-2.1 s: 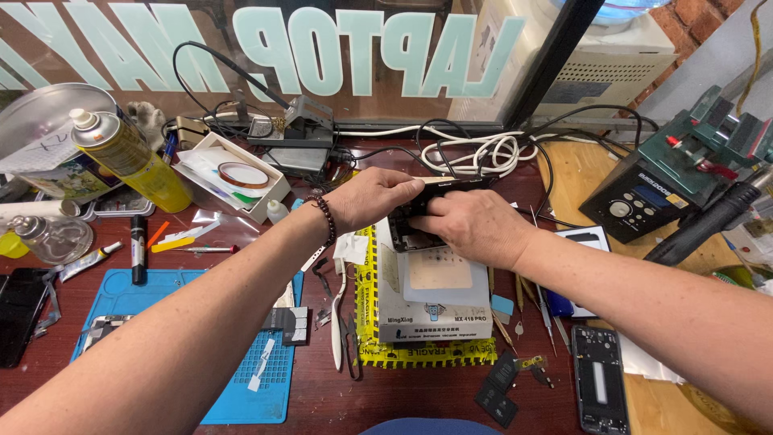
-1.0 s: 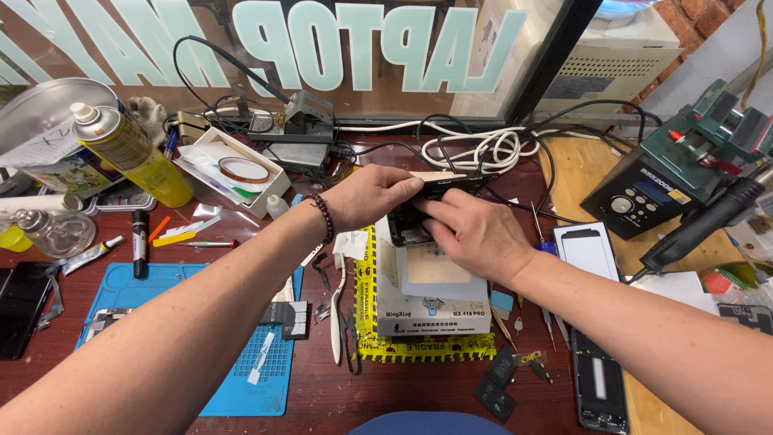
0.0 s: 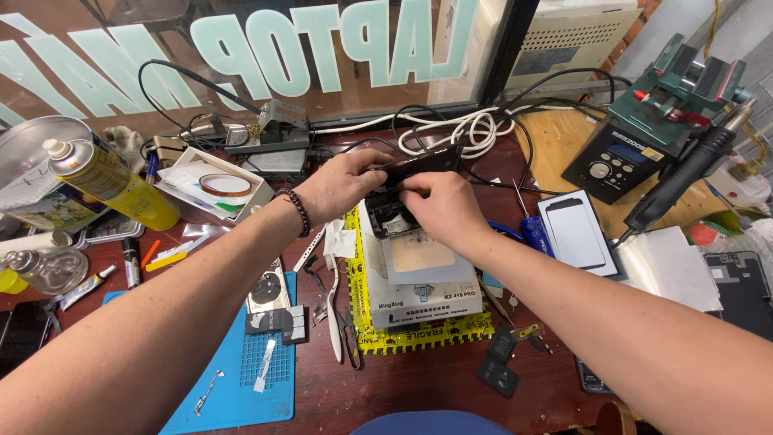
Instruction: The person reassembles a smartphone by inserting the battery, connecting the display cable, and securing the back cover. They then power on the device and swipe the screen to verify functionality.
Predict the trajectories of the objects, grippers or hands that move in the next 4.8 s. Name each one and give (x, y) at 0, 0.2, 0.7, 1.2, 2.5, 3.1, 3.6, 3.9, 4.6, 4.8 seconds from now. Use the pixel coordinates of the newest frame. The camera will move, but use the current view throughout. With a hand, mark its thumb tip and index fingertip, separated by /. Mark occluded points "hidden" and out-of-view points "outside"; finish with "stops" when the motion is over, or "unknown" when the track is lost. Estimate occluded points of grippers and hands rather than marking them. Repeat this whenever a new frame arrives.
left hand: (383, 175)/(393, 165) (381, 188)/(393, 167) (379, 195)/(392, 171) (379, 198)/(392, 181) (382, 202)/(395, 177) stops
right hand: (404, 193)/(401, 185) (415, 199)/(410, 196) (417, 218)/(385, 203) (429, 217)/(391, 203) (423, 212)/(405, 202) (418, 224)/(400, 216) (417, 220)/(401, 216) (417, 223)/(403, 219) (420, 220)/(397, 209) (419, 222)/(394, 213)

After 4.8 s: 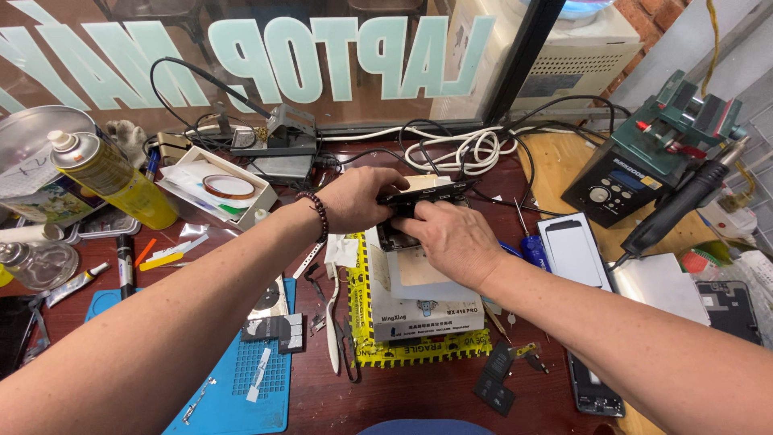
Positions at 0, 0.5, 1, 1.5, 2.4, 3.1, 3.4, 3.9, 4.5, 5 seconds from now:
opened smartphone with raised screen: (413, 208) (416, 210) (419, 209) (425, 209) (424, 210) (427, 210) (426, 209) (425, 208) (424, 221) (426, 219)
black L-shaped phone battery: (278, 329) (278, 329) (278, 329) (278, 329) (278, 329) (278, 329) (283, 332) (295, 291) (425, 195) (428, 194)
left hand: (390, 209)/(404, 185) (389, 210)/(407, 182) (398, 209)/(409, 190) (399, 182)/(401, 191) (401, 182)/(406, 188) (278, 322)/(282, 311) (274, 337)/(275, 319) (294, 301)/(284, 297) (424, 195)/(418, 191) (419, 193)/(412, 190)
right hand: (422, 234)/(398, 224) (432, 229)/(420, 219) (433, 226)/(422, 217) (489, 205)/(487, 194) (453, 188)/(446, 151) (453, 177)/(444, 168) (451, 176)/(442, 166) (453, 176)/(441, 164) (454, 176)/(440, 165) (440, 165)/(432, 150)

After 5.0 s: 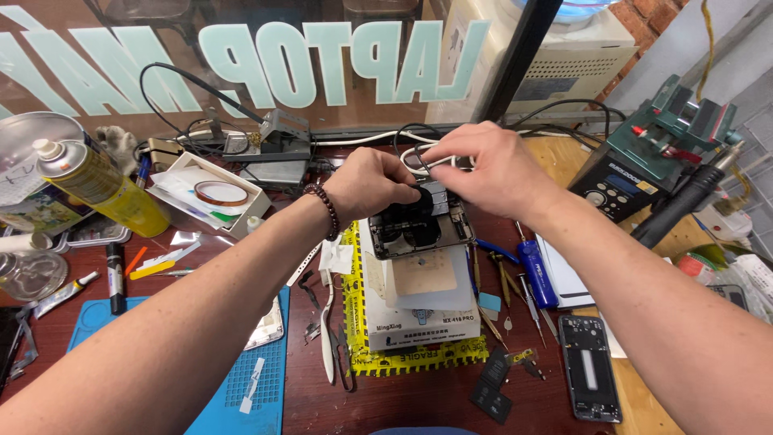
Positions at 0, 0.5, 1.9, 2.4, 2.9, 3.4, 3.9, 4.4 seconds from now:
black L-shaped phone battery: (423, 203) (435, 209) (416, 231) stops
left hand: (415, 198)/(408, 195) (428, 172)/(412, 187) (417, 187)/(413, 170) (416, 188)/(416, 169) (415, 190)/(416, 170) (412, 188)/(416, 172) (404, 185)/(414, 181) (401, 177)/(419, 183)
right hand: (435, 171)/(427, 156) (451, 199)/(441, 190) (438, 242)/(431, 225) (434, 245)/(428, 226) (436, 251)/(431, 229) (437, 253)/(431, 234) stops

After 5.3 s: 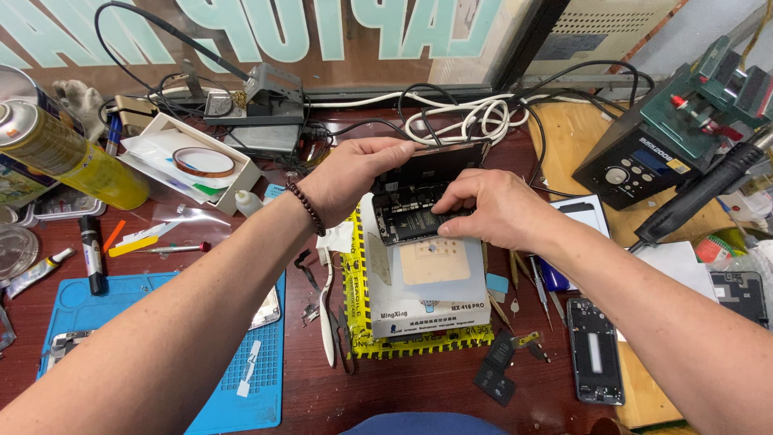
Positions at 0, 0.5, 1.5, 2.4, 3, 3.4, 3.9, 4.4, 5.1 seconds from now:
opened smartphone with raised screen: (423, 193) (423, 193) (433, 190) (437, 188) (444, 190) (443, 191) (421, 184) (420, 180) (435, 181)
black L-shaped phone battery: (420, 220) (420, 219) (430, 217) (435, 217) (442, 219) (446, 210) (428, 212) (425, 205) (435, 210)
left hand: (409, 148)/(425, 154) (409, 148)/(423, 154) (420, 150)/(435, 155) (425, 144)/(446, 161) (431, 144)/(451, 163) (425, 144)/(446, 163) (387, 131)/(414, 149) (382, 128)/(407, 145) (413, 129)/(438, 151)
right hand: (446, 234)/(442, 213) (443, 236)/(442, 212) (428, 256)/(423, 228) (427, 220)/(456, 218) (445, 228)/(465, 220) (433, 248)/(432, 226) (398, 257)/(402, 222) (415, 251)/(399, 213) (456, 218)/(441, 201)

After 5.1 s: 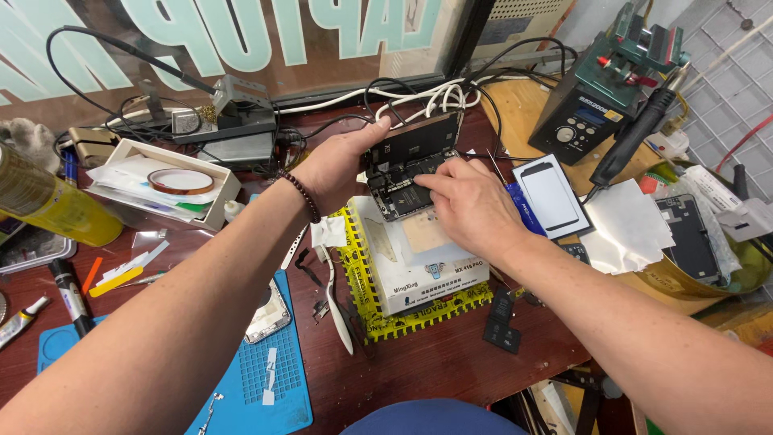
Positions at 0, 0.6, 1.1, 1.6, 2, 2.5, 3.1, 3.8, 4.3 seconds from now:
opened smartphone with raised screen: (412, 166) (416, 166) (413, 165) (411, 163) (416, 157) (418, 147) (421, 153) stops
black L-shaped phone battery: (417, 193) (411, 200) (420, 189) (415, 189) (415, 186) (420, 164) (428, 180) (426, 183) (421, 189)
left hand: (385, 120)/(409, 139) (390, 124)/(408, 141) (381, 116)/(405, 133) (378, 112)/(408, 134) (395, 98)/(408, 128) (407, 96)/(427, 121) (414, 96)/(426, 126) (410, 102)/(421, 129) (407, 112)/(416, 134)
right hand: (437, 196)/(421, 184) (424, 200)/(424, 196) (438, 226)/(428, 197) (413, 231)/(410, 193) (433, 210)/(422, 181) (447, 173)/(438, 156) (444, 192)/(436, 174) (439, 192)/(435, 179) (440, 195)/(430, 184)

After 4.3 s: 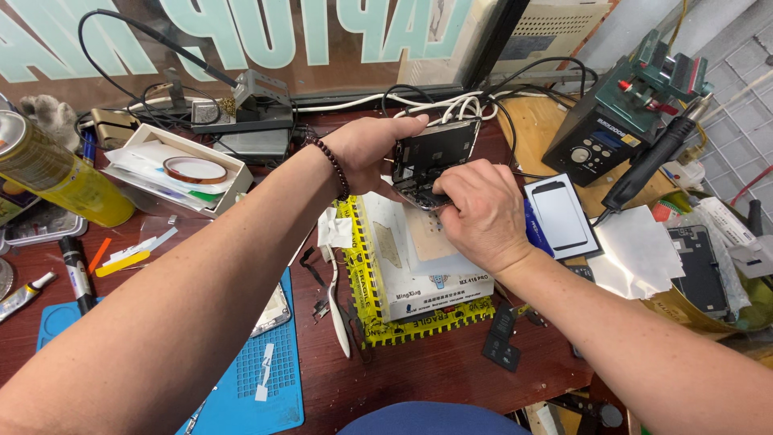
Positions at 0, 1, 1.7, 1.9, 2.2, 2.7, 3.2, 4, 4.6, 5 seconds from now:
opened smartphone with raised screen: (432, 166) (432, 176) (427, 180) (425, 178) (422, 180) (422, 182) (418, 184) (424, 187) stops
left hand: (424, 119)/(430, 142) (419, 133)/(429, 153) (406, 141)/(415, 161) (402, 137)/(414, 159) (395, 132)/(413, 149) (390, 133)/(410, 150) (383, 134)/(404, 157) (401, 156)/(404, 159) (401, 154)/(407, 166) (397, 147)/(407, 141)
right hand: (450, 204)/(440, 192) (438, 233)/(433, 210) (433, 233)/(432, 208) (429, 236)/(434, 201) (423, 236)/(431, 201) (467, 175)/(465, 176) (447, 184)/(451, 184) (514, 203)/(513, 208) (494, 253)/(492, 252) (499, 262)/(499, 257)

